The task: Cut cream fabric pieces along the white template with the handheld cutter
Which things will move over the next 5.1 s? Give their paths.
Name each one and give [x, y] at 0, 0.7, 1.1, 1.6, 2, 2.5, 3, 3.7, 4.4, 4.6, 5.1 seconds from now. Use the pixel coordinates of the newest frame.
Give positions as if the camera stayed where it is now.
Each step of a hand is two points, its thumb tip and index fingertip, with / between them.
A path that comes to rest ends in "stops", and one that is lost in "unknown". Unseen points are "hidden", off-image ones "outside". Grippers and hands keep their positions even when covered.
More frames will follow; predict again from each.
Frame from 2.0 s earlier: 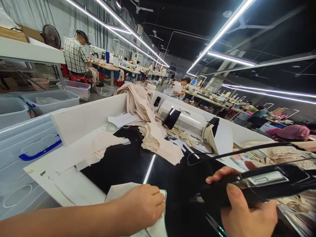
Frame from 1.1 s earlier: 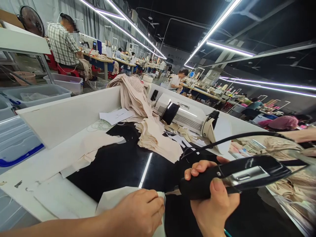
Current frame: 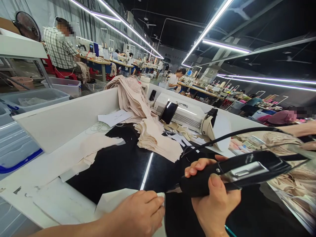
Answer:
black handheld electric cutter: [235, 172] [233, 175] [233, 174] [228, 174] [224, 175] [246, 185] [264, 224] [255, 223] [249, 217] [246, 217] [245, 217]
cream fabric piece: [131, 207] [131, 207] [131, 207] [131, 207] [131, 207] [137, 209] [125, 198] [125, 195] stops
left hand: [164, 217]/[164, 211] [162, 215]/[164, 210] [160, 215]/[164, 210] [161, 214]/[164, 207] [161, 212]/[165, 204] [148, 196]/[153, 194] [158, 236]/[161, 233] [155, 235]/[160, 228] [153, 231]/[157, 225] stops
right hand: [208, 169]/[217, 158] [207, 171]/[216, 160] [204, 169]/[214, 159] [201, 168]/[211, 159] [199, 170]/[208, 160] [213, 176]/[223, 167] [226, 214]/[231, 194] [216, 214]/[225, 195] [214, 207]/[223, 191] [210, 208]/[221, 192] [209, 207]/[221, 194]

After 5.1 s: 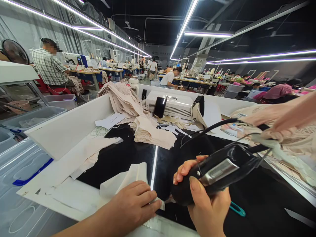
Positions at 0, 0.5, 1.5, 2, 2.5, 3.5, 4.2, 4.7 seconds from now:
black handheld electric cutter: [214, 172] [221, 180] [228, 183] [211, 166] [208, 165] [212, 174] [224, 179] [214, 154]
cream fabric piece: [129, 184] [130, 184] [137, 183] [138, 183] [137, 183] [138, 183] [137, 182] [142, 184]
left hand: [157, 207]/[162, 204] [157, 208]/[161, 204] [155, 207]/[157, 204] [156, 206]/[159, 204] [157, 206]/[159, 204] [156, 210]/[157, 202] [155, 207]/[157, 202] [137, 192]/[143, 193]
right hand: [190, 173]/[198, 162] [193, 179]/[201, 166] [204, 182]/[209, 167] [185, 163]/[197, 153] [184, 164]/[196, 155] [186, 173]/[195, 161] [194, 175]/[205, 164] [193, 153]/[203, 146]

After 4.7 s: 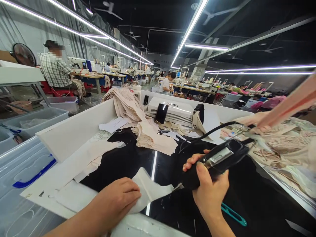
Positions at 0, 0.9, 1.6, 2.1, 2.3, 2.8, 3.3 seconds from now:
black handheld electric cutter: [216, 161] [197, 164] [185, 161] [190, 161] [195, 160] [195, 163] [196, 169]
cream fabric piece: [144, 190] [138, 202] [136, 203] stops
left hand: [139, 198]/[145, 199] [149, 204]/[158, 193] [148, 202]/[162, 190] [148, 201]/[155, 194] [148, 203]/[153, 194] [148, 203]/[153, 195] [149, 204]/[157, 194]
right hand: [195, 159]/[205, 153] [179, 163]/[188, 155] [168, 162]/[177, 155] [172, 160]/[179, 155] [177, 160]/[182, 157] [176, 162]/[183, 157] [176, 168]/[184, 159]

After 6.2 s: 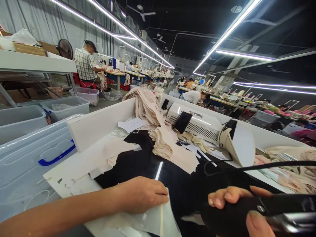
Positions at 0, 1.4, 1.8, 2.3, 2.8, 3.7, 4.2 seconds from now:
black handheld electric cutter: hidden [242, 191] [257, 203] [237, 196] [244, 207] outside outside
cream fabric piece: [151, 217] [152, 215] [152, 218] [148, 212] [148, 214] [142, 198] [142, 198]
left hand: [159, 199]/[168, 204] [158, 200]/[166, 205] [158, 206]/[168, 214] [151, 210]/[165, 220] [151, 210]/[164, 221] [159, 228]/[172, 234] [162, 236]/outside

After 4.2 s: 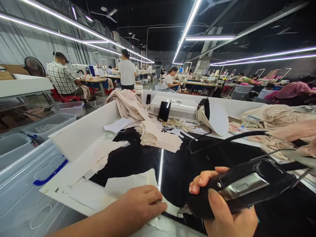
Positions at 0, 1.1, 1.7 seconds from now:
black handheld electric cutter: [238, 188] [214, 169] [209, 163]
right hand: [206, 181]/[216, 172] [190, 165]/[200, 159] [186, 161]/[196, 155]

